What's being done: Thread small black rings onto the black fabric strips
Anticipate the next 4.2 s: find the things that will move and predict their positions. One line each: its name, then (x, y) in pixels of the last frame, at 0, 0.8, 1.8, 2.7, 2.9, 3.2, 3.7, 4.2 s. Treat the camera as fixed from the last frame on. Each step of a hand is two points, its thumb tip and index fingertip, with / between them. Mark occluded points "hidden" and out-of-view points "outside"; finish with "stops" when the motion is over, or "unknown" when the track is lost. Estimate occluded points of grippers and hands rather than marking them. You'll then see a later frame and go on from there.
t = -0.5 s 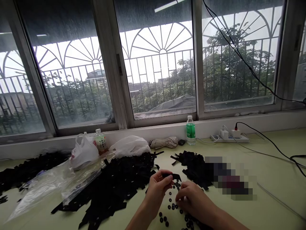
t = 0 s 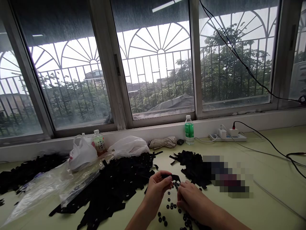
black fabric strip: (172, 177) (177, 183) (176, 183) (177, 184) (177, 184) (176, 183) hidden hidden
left hand: (174, 177)/(172, 176) (178, 185)/(177, 182) (181, 189)/(177, 187) (183, 190)/(178, 188) (181, 188)/(178, 188) (180, 185)/(175, 186) (140, 168)/(142, 166) (161, 192)/(166, 194)
right hand: (182, 202)/(180, 204) (179, 186)/(180, 186) (177, 185)/(177, 182) (177, 190)/(177, 187) (177, 191)/(178, 188) (177, 186)/(179, 186) (200, 176)/(200, 178) (199, 169)/(200, 174)

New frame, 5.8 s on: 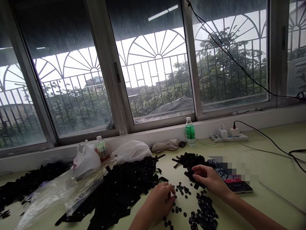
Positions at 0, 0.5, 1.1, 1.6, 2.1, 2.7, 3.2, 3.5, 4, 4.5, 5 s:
black fabric strip: (191, 176) (192, 178) (193, 182) (190, 184) (190, 183) (190, 186) (193, 183) (193, 184) (191, 187) (184, 192) (183, 193)
left hand: (172, 198)/(177, 199) (174, 199)/(179, 200) (187, 221)/(195, 220) (185, 217)/(195, 221) (172, 205)/(180, 205) (174, 206)/(181, 208) (185, 224)/(192, 225) outside (185, 229)/outside (184, 192)/(182, 191) (186, 191)/(179, 188)
right hand: (192, 175)/(191, 172) (191, 175)/(193, 177) (190, 172)/(190, 176) (189, 181)/(186, 176) (193, 189)/(185, 173) (192, 189)/(185, 173) (194, 185)/(187, 170) (194, 186)/(187, 171) (192, 190)/(184, 171) (189, 202)/(177, 177) (187, 204)/(176, 179)

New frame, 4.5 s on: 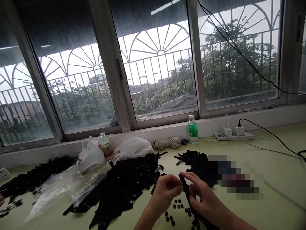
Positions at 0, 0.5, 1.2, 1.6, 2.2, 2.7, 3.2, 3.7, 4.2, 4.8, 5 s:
black fabric strip: (186, 189) (185, 190) (184, 190) (184, 190) (172, 176) (179, 183) (184, 192) (185, 192) (184, 189) stops
small black ring: hidden hidden hidden hidden (187, 210) (185, 197) (184, 184) (185, 184) hidden hidden hidden
left hand: (186, 188)/(183, 187) (187, 188)/(180, 185) (187, 184)/(184, 188) (188, 185)/(184, 187) (171, 172)/(170, 173) (180, 180)/(179, 181) (188, 189)/(183, 190) (188, 188)/(184, 187) (187, 187)/(183, 191) stops
right hand: (190, 199)/(178, 173) (189, 201)/(178, 175) (189, 200)/(178, 176) (189, 200)/(177, 175) (191, 205)/(188, 212) (187, 192)/(190, 199) (183, 186)/(184, 193) (183, 186)/(184, 191) (183, 189)/(184, 190) stops

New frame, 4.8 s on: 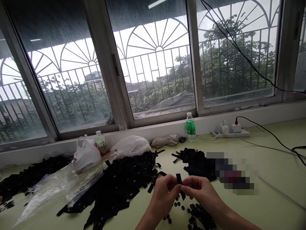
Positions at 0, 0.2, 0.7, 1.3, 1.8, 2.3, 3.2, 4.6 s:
black fabric strip: (181, 187) (181, 185) (181, 185) (175, 177) (174, 179) (178, 183) (178, 182) (183, 181)
left hand: (182, 186)/(181, 190) (182, 185)/(181, 190) (181, 185)/(181, 191) (179, 177)/(175, 182) (177, 176)/(174, 184) (181, 181)/(177, 191) (179, 177)/(175, 189) (178, 189)/(181, 188)
right hand: (180, 189)/(181, 187) (180, 186)/(181, 187) (179, 187)/(181, 187) (184, 173)/(183, 175) (184, 177)/(184, 182) (178, 190)/(182, 203) (177, 188)/(187, 201) (188, 178)/(184, 181)

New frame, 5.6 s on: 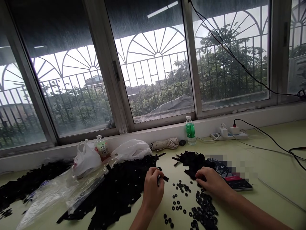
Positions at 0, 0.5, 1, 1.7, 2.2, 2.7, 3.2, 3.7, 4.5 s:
black fabric strip: hidden hidden hidden hidden hidden (189, 174) (188, 177) (189, 182) (191, 187)
left hand: (162, 178)/(165, 179) (172, 193)/(176, 198) (171, 195)/(175, 200) (173, 195)/(175, 199) (173, 195)/(175, 199) (174, 197)/(176, 199) stops
right hand: (198, 179)/(197, 181) (200, 177)/(200, 178) (199, 172)/(200, 177) (194, 167)/(195, 171) (194, 170)/(193, 171) (193, 172)/(193, 176) (190, 177)/(191, 182) (191, 179)/(190, 183) (192, 186)/(189, 188)

